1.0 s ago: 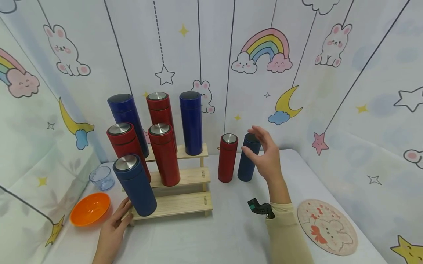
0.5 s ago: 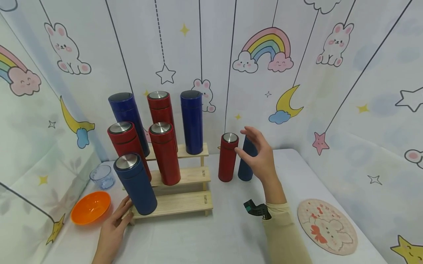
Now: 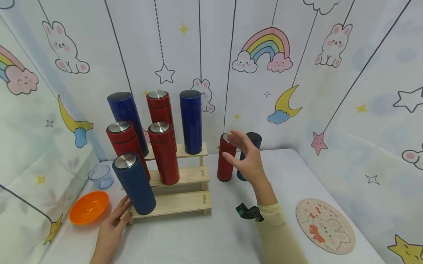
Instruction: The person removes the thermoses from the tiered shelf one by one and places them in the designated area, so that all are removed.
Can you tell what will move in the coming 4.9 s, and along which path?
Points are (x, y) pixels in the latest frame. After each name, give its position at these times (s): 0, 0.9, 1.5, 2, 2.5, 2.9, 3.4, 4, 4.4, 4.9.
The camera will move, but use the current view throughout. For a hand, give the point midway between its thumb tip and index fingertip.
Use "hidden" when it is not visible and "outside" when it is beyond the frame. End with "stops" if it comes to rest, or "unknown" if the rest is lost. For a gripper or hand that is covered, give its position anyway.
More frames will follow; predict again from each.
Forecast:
right hand: (228, 142) (215, 149) (201, 157) (192, 160) (183, 160) (175, 158) (170, 157) (168, 156) (168, 157) (171, 157)

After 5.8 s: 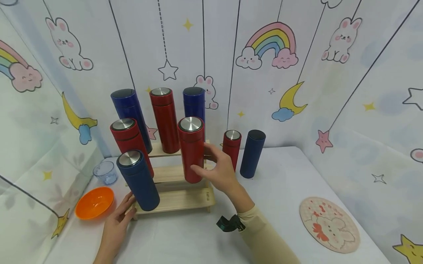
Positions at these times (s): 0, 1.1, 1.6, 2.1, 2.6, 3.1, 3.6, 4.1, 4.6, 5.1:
red thermos with silver lid: (192, 150) (227, 134) (244, 131) (265, 127) (279, 126) (288, 128) (287, 133) (281, 139) (275, 145) (272, 150)
right hand: (195, 155) (229, 141) (247, 136) (268, 132) (280, 130) (289, 132) (288, 136) (283, 141) (277, 147) (275, 152)

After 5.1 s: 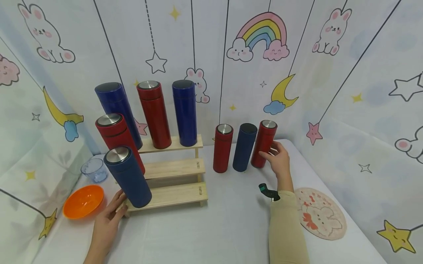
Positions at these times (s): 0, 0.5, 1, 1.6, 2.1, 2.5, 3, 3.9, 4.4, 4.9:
right hand: (267, 145) (268, 147) (272, 140) (298, 126) (285, 122) (270, 121) (241, 126) (196, 146) (178, 157) (165, 166)

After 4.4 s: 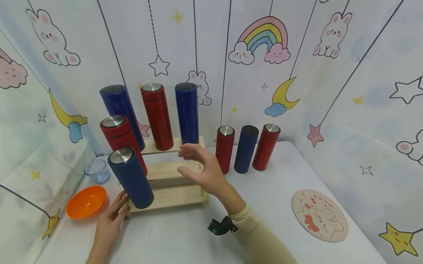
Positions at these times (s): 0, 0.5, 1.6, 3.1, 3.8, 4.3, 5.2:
blue thermos with silver lid: (132, 178) (132, 178) (132, 178) (131, 178) (134, 179) (144, 175) (166, 162)
right hand: (180, 158) (167, 167) (144, 180) (135, 181) (138, 181) (147, 177) (170, 165)

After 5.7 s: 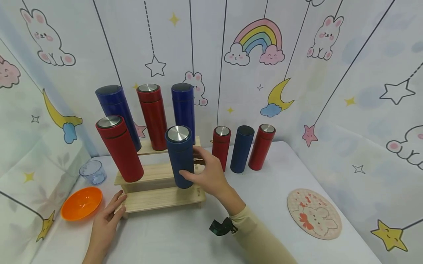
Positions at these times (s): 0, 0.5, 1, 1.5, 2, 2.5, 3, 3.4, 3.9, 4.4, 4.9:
blue thermos with silver lid: (181, 157) (202, 146) (221, 143) (225, 147) (224, 150) (224, 156) (224, 161) (222, 165) stops
right hand: (184, 160) (205, 150) (225, 145) (229, 148) (228, 151) (228, 157) (227, 162) (226, 164) stops

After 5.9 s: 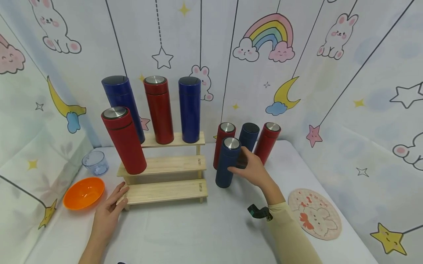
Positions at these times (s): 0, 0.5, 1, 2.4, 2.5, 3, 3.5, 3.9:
right hand: (232, 159) (237, 147) (234, 137) (162, 141) (158, 141) (143, 143) (139, 141) (135, 143)

